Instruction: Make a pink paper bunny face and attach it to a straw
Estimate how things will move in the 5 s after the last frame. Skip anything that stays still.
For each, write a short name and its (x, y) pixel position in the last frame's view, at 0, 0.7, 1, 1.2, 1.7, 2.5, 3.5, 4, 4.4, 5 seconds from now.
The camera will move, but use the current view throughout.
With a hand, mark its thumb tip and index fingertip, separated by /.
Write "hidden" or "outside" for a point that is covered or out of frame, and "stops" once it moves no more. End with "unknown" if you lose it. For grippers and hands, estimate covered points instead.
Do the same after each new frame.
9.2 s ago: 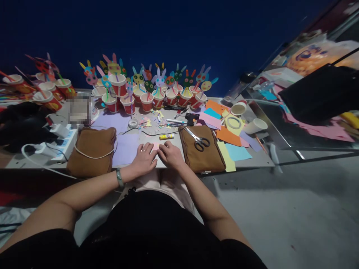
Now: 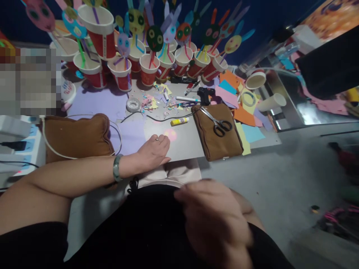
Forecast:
black ballpoint pen: hidden hidden hidden hidden (213, 103) (191, 132) (187, 138) (188, 140) (184, 139) (187, 140)

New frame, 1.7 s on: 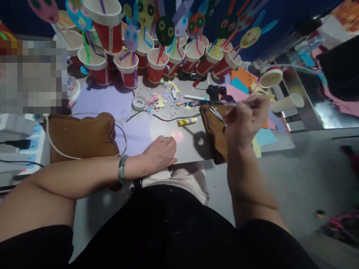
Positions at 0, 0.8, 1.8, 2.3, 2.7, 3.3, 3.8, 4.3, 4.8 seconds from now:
black ballpoint pen: (227, 104) (201, 135) (195, 140) (196, 142) (192, 142) (196, 142) (195, 142) (194, 142) (199, 143)
right hand: (238, 99)/(245, 103) (203, 140)/(198, 131) (188, 139)/(189, 138) (184, 139)/(184, 137) (179, 139)/(179, 137) (180, 139)/(181, 138) stops

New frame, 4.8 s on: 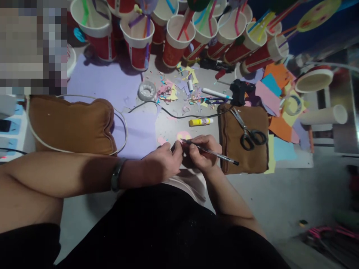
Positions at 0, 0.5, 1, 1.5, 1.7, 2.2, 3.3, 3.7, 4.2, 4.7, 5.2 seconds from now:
black ballpoint pen: (211, 152) (209, 151) (207, 151) (206, 151) (206, 150) (206, 151) (208, 151) (207, 151) (220, 150) (216, 151) (216, 151)
left hand: (180, 167)/(183, 146) (179, 163)/(182, 147) (178, 163)/(182, 148) stops
right hand: (190, 144)/(192, 143) (189, 142)/(191, 142) (188, 142)/(190, 142) (187, 142)/(189, 142) (187, 142)/(189, 142) (186, 142)/(189, 142) (188, 141)/(191, 143) (187, 142)/(190, 142) (199, 140)/(202, 143) (196, 141)/(199, 142) (196, 141)/(199, 143)

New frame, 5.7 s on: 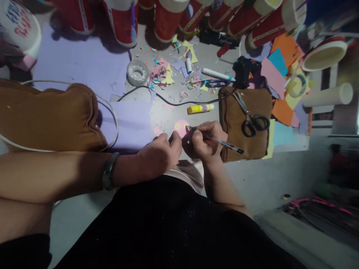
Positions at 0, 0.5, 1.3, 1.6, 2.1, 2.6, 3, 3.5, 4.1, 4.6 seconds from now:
black ballpoint pen: (216, 140) (217, 140) (222, 139) (220, 135) (210, 133) (206, 133) (204, 132) (206, 133) (207, 133) (212, 133)
left hand: (175, 152)/(180, 138) (176, 152)/(179, 138) (176, 154)/(180, 138) (178, 158)/(181, 133) (177, 159)/(177, 132) (177, 158)/(180, 131) (177, 158)/(179, 131) (177, 158)/(179, 131) (177, 158)/(180, 130) (177, 159)/(177, 132)
right hand: (195, 129)/(198, 132) (195, 131)/(198, 133) (200, 128)/(203, 129) (199, 125)/(203, 122) (190, 125)/(192, 126) (187, 126)/(189, 127) (187, 126)/(189, 126) (188, 125)/(190, 126) (188, 126)/(191, 127) (193, 124)/(196, 125)

